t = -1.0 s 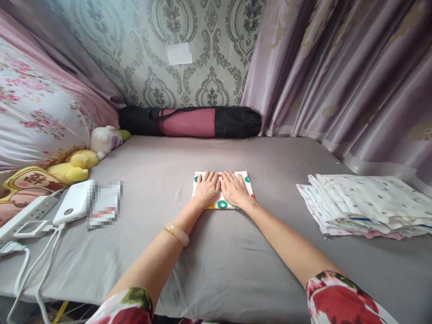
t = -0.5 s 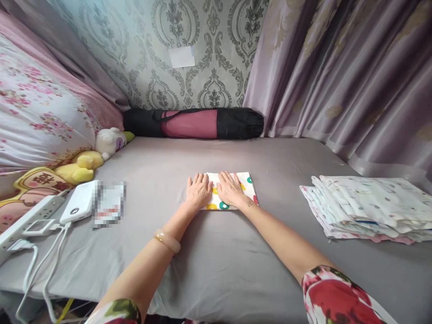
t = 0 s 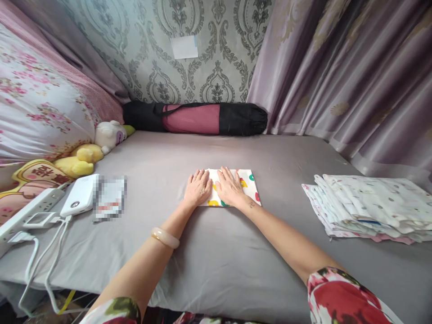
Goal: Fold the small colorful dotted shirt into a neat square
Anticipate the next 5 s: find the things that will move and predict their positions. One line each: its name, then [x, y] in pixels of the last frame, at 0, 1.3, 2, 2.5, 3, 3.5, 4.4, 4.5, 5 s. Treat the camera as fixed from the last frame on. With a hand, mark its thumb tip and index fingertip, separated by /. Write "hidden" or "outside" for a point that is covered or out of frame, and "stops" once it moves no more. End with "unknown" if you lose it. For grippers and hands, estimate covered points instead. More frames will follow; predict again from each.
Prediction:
left hand: [210, 181]/[209, 172] [188, 170]/[196, 168] [188, 170]/[196, 168] [190, 169]/[197, 167] [207, 182]/[211, 174] stops
right hand: [218, 182]/[218, 172] [201, 184]/[206, 173] [196, 185]/[200, 174] [196, 181]/[199, 172] [211, 180]/[213, 170] [222, 179]/[226, 170] [231, 177]/[236, 170] [235, 177]/[239, 170] [239, 180]/[243, 171]

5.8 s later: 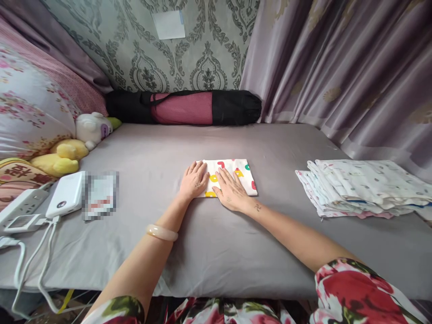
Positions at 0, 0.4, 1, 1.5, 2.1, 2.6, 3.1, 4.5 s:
folded white shirt with colorful print: [225, 177] [225, 177] [223, 178] [222, 177] [223, 143] [221, 162] [220, 167] [220, 168]
left hand: [207, 174]/[207, 165] [208, 168]/[210, 168] [204, 167]/[208, 163] [205, 168]/[208, 164] [204, 128]/[208, 124] [199, 171]/[209, 168] [208, 185]/[211, 184] [218, 163]/[210, 155]
right hand: [213, 187]/[215, 173] [229, 171]/[233, 161] [236, 169]/[233, 167] [237, 170]/[231, 166] [242, 133]/[237, 134] [240, 172]/[232, 174] [241, 182]/[229, 180] [224, 161]/[229, 154]

